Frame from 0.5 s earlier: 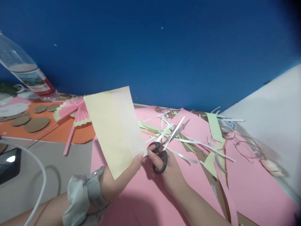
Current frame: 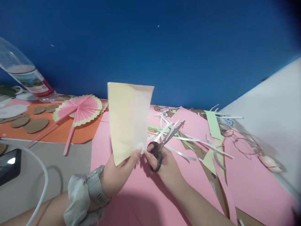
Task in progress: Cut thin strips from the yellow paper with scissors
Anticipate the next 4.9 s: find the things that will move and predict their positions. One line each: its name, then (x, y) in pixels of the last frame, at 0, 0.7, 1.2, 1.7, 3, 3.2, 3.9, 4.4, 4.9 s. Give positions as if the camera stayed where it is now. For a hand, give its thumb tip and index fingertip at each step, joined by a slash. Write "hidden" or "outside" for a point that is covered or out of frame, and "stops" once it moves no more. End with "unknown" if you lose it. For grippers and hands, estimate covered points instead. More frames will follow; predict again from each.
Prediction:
pale yellow paper sheet: (129, 121) (104, 111) (114, 115) (110, 117) (105, 119) (105, 118) (103, 117) stops
black-handled scissors: (161, 146) (144, 164) (143, 165) (144, 164) (142, 161) (142, 160) (141, 158) stops
left hand: (140, 149)/(145, 156) (126, 144)/(127, 162) (132, 146)/(136, 158) (134, 146)/(132, 176) (130, 144)/(136, 155) unknown
right hand: (144, 150)/(147, 155) (142, 168)/(136, 178) (144, 172)/(134, 179) (144, 171)/(133, 178) (141, 169)/(139, 177) (139, 169)/(140, 177) (134, 170)/(145, 175) stops

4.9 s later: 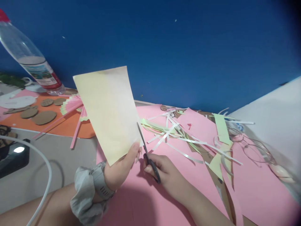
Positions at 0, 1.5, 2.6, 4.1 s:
pale yellow paper sheet: (110, 113) (109, 113) (115, 114) (126, 117)
left hand: (138, 140)/(140, 156) (140, 140)/(138, 158) (134, 135)/(137, 142) (142, 141)/(144, 135)
right hand: (140, 166)/(152, 173) (140, 164)/(151, 175) (142, 163)/(152, 174) (148, 159)/(150, 171)

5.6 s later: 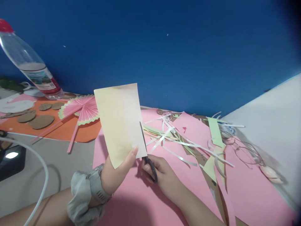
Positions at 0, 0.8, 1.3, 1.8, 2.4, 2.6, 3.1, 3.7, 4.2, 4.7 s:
pale yellow paper sheet: (121, 123) (121, 123) (123, 124) (125, 127) (125, 127) (125, 126) (126, 127) (127, 127) stops
left hand: (137, 146)/(139, 139) (135, 145)/(137, 142) (135, 146)/(138, 144) (138, 148)/(143, 143) (139, 148)/(144, 142) (139, 148)/(144, 141) (139, 147)/(144, 144) (140, 148)/(145, 143) stops
right hand: (141, 161)/(148, 174) (141, 161)/(147, 174) (141, 161)/(142, 172) (143, 160)/(142, 171) (143, 159)/(148, 172) (143, 159)/(149, 172) (142, 158)/(144, 171) (143, 158)/(144, 171) (144, 157)/(143, 169) (144, 158)/(146, 172)

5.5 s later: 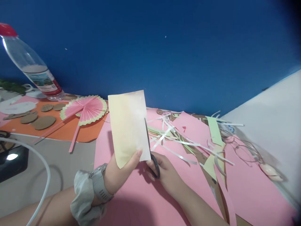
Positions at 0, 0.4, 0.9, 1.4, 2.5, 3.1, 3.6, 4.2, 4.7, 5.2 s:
pale yellow paper sheet: (129, 127) (129, 126) (132, 129) (141, 135) (143, 138) stops
black-handled scissors: (151, 153) (151, 152) (151, 153) (158, 150) (162, 148) stops
left hand: (141, 149)/(145, 142) (141, 148)/(143, 139) (142, 148)/(144, 139) (148, 157)/(152, 144) (151, 161)/(153, 145) stops
right hand: (145, 157)/(143, 171) (146, 158)/(144, 170) (148, 158)/(146, 170) (157, 151)/(159, 168) (162, 148)/(158, 167) (160, 148)/(151, 164) (160, 148)/(142, 154) (159, 148)/(142, 152) (160, 147)/(141, 149) (159, 147)/(141, 148)

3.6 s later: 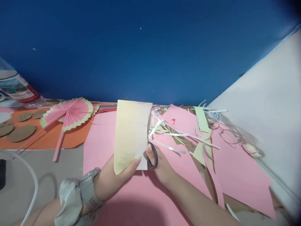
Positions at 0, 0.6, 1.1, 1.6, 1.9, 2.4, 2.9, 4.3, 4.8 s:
left hand: (140, 157)/(143, 141) (141, 157)/(143, 142) (140, 157)/(144, 142) (141, 158)/(143, 142) (141, 158)/(143, 142) (141, 158)/(144, 142) (142, 159)/(145, 145) (143, 161)/(147, 148) (143, 160)/(147, 145)
right hand: (146, 143)/(131, 151) (145, 143)/(131, 150) (146, 142)/(130, 146) (146, 142)/(129, 145) (147, 142)/(130, 146) (147, 142)/(130, 146) (147, 140)/(131, 148) (148, 141)/(135, 154) (148, 141)/(150, 159)

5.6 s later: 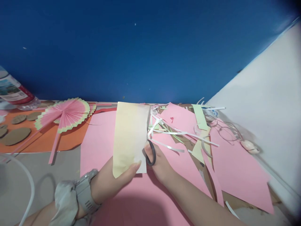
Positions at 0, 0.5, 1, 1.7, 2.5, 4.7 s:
left hand: (141, 160)/(145, 145) (141, 161)/(145, 145) (142, 161)/(146, 145) (142, 162)/(148, 148) (143, 162)/(148, 148) (143, 169)/(145, 156)
right hand: (146, 140)/(139, 156) (147, 140)/(148, 158) (146, 139)/(131, 147) (147, 139)/(132, 148) (146, 138)/(132, 145) (150, 138)/(132, 144)

